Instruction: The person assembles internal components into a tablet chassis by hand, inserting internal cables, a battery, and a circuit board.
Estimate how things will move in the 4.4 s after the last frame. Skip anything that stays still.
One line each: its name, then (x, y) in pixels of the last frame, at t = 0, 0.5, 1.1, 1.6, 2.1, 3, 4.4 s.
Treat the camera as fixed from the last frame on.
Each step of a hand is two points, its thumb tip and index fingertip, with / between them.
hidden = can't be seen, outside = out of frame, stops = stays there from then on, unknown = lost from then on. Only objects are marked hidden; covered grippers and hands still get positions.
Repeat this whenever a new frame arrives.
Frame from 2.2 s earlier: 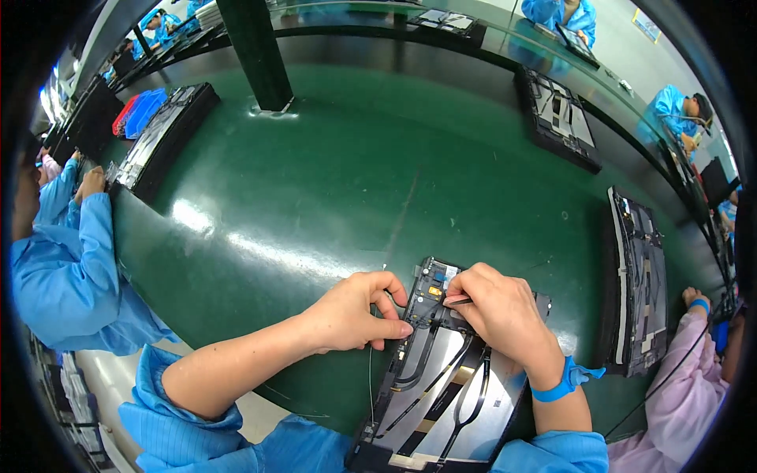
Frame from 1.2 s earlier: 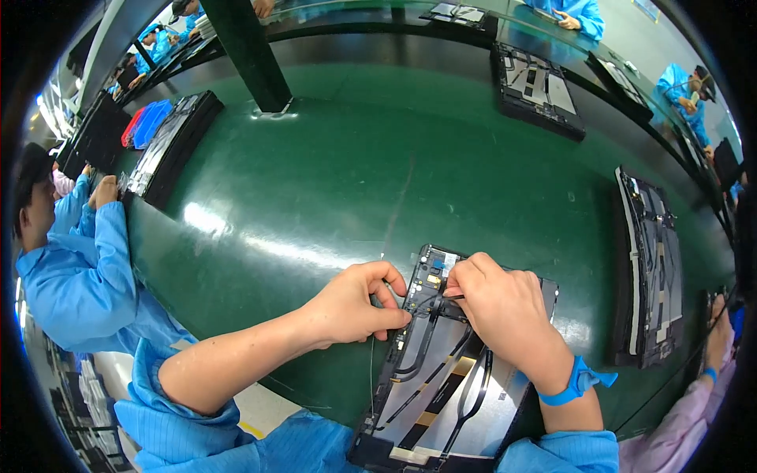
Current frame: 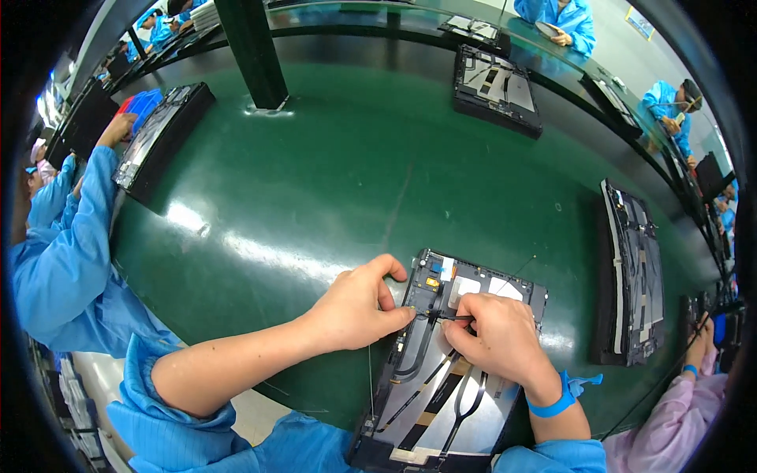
thin black tweezers: (457, 318) (450, 325) (448, 329) (444, 325) (516, 297) (502, 302) (509, 312)
left hand: (410, 318)/(399, 283) (411, 308)/(449, 264) (417, 310)/(455, 263) (420, 309)/(471, 251) (430, 313)/(447, 277) (489, 355)/(443, 302) (499, 328)/(485, 298)
right hand: (451, 328)/(465, 326) (451, 332)/(463, 331) (450, 334)/(462, 331) (449, 332)/(460, 330) (510, 308)/(518, 306) (502, 316)/(510, 313) (504, 325)/(516, 319)

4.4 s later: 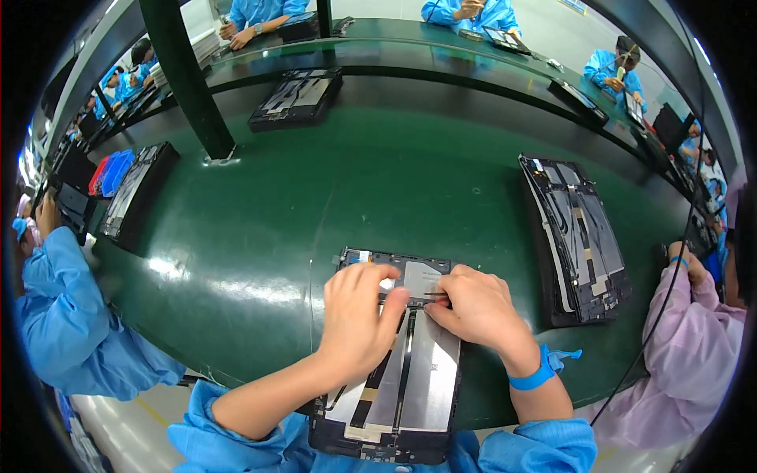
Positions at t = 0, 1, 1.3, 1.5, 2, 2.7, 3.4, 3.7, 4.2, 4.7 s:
thin black tweezers: (436, 294) (474, 307) (478, 304) (476, 307) (471, 305) (470, 300) (470, 297) (466, 298) (470, 294) (465, 284)
left hand: (411, 305)/(393, 280) (440, 365)/(425, 313) (435, 371)/(432, 321) (432, 371)/(430, 322) (431, 369)/(421, 316) (427, 372)/(434, 324) (413, 351)/(414, 306) (403, 368)/(418, 335) (433, 314)/(423, 308) (434, 306)/(430, 300)
right hand: (433, 307)/(447, 301) (452, 321)/(468, 318) (457, 319)/(474, 320) (455, 323)/(471, 323) (455, 321)/(471, 323) (458, 320)/(470, 324) (450, 316)/(473, 303) (449, 316)/(470, 304) (453, 311)/(461, 300) (456, 315)/(467, 305)

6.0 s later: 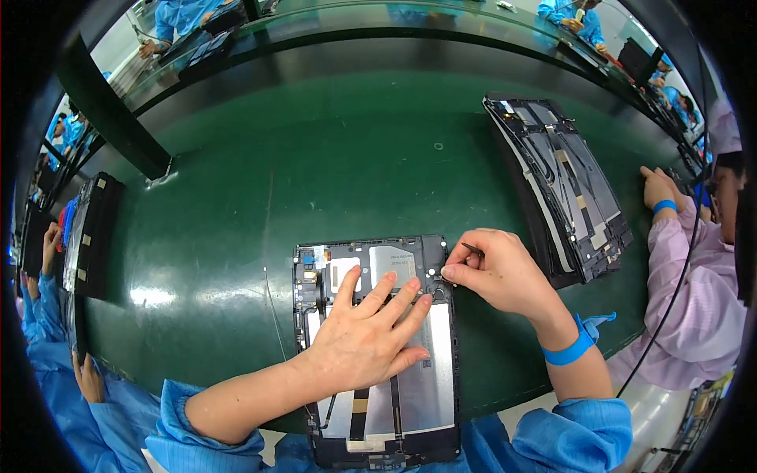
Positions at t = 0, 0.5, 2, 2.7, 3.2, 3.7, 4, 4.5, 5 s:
open tablet chassis: (378, 350) (375, 353) (378, 347) (376, 351) (376, 350) (371, 350) (378, 355) (380, 353) (372, 372)
thin black tweezers: (472, 250) (404, 258) (463, 302) (461, 296) (445, 296) (398, 270) hidden hidden hidden
left hand: (421, 355)/(424, 302) (425, 357)/(422, 301) (429, 365)/(419, 296) (433, 357)/(420, 291) (433, 362)/(421, 294) (430, 357)/(414, 303) (429, 357)/(418, 290) (430, 352)/(420, 285) (384, 321)/(356, 256)
right hand: (448, 270)/(456, 267) (394, 272)/(406, 260) (447, 306)/(462, 303) (451, 294)/(470, 295) (449, 302)/(464, 306) (434, 297)/(435, 293) (454, 290)/(463, 283) (447, 292)/(456, 285) (437, 281)/(445, 272)

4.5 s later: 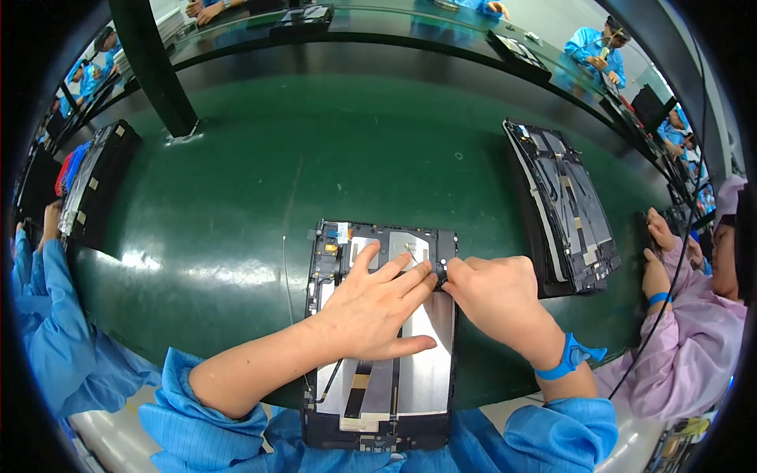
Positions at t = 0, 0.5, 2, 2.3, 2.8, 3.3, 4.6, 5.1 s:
open tablet chassis: (382, 336) (376, 351) (371, 354) (369, 352) (368, 351) (364, 350) (359, 346) (358, 337)
thin black tweezers: hidden hidden (335, 349) (330, 347) (318, 329) (313, 313) (330, 299) (325, 254)
left hand: (430, 341)/(428, 277) (399, 299)/(382, 236) (332, 418)/(321, 387) (329, 418)/(320, 388) (330, 418)/(317, 390) (334, 417)/(316, 380) (337, 404)/(315, 354) (337, 404)/(318, 355)
right hand: (452, 286)/(461, 280) (449, 270)/(458, 261) (340, 365)/(339, 356) (335, 362)/(335, 352) (329, 346)/(331, 338) (327, 335)/(331, 324) (326, 320)/(331, 306) (330, 271)/(338, 264)

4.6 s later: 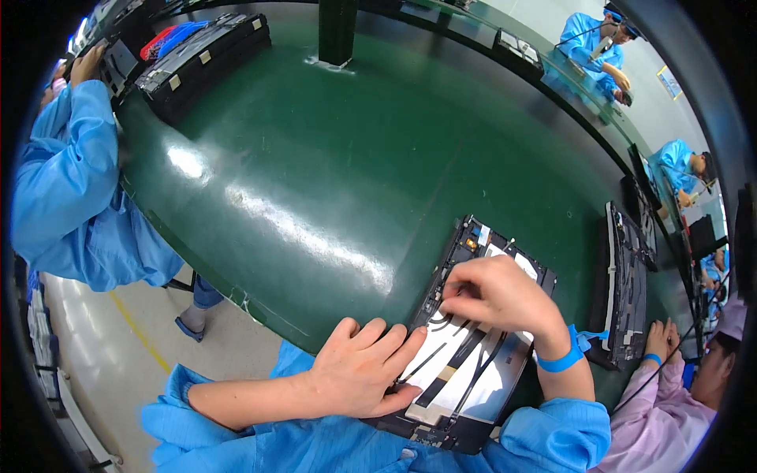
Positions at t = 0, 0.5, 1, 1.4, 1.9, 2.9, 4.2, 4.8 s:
open tablet chassis: (466, 339) (472, 322) (471, 327) (477, 325) (463, 334) (452, 323) (461, 327) (468, 337)
thin black tweezers: (457, 287) (464, 246) (452, 234) (452, 235) (453, 253) (456, 295) (474, 244) (477, 239)
left hand: (412, 387)/(419, 333) (413, 387)/(420, 335) (446, 275)/(430, 256) (443, 275)/(429, 255) (445, 273)/(433, 255) (443, 270)/(431, 254) (447, 269)/(433, 256) (445, 275)/(439, 253)
right hand: (445, 305)/(453, 294) (466, 263)/(470, 260) (456, 263)/(464, 258) (458, 261)/(461, 256) (490, 272)/(496, 260) (445, 313)/(464, 307) (464, 255)/(471, 245) (466, 260)/(473, 255)

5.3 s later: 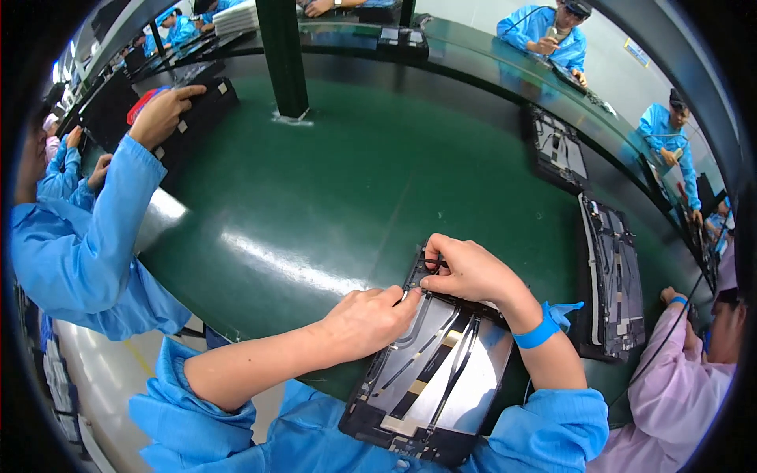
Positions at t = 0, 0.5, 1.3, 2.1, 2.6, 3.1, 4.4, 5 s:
open tablet chassis: (435, 359) (418, 340) (278, 204) (278, 204) (278, 204) (278, 204) (278, 204) hidden
open tablet chassis: (613, 277) (613, 277) (618, 283) (578, 279) (459, 322) (469, 321) (463, 346) (469, 347)
left hand: (403, 316)/(416, 291) (366, 434)/(345, 373) (498, 359)/(516, 328) (523, 311)/(499, 270) (386, 427)/(378, 359) (398, 406)/(387, 345) (439, 305)/(428, 294) (447, 308)/(434, 287)
right hand: (423, 280)/(433, 260) (458, 393)/(479, 388) (615, 247)/(616, 248) (594, 313)/(597, 305) (512, 241)/(515, 230) (503, 253)/(514, 235) (482, 299)/(491, 295) (522, 267)/(515, 259)

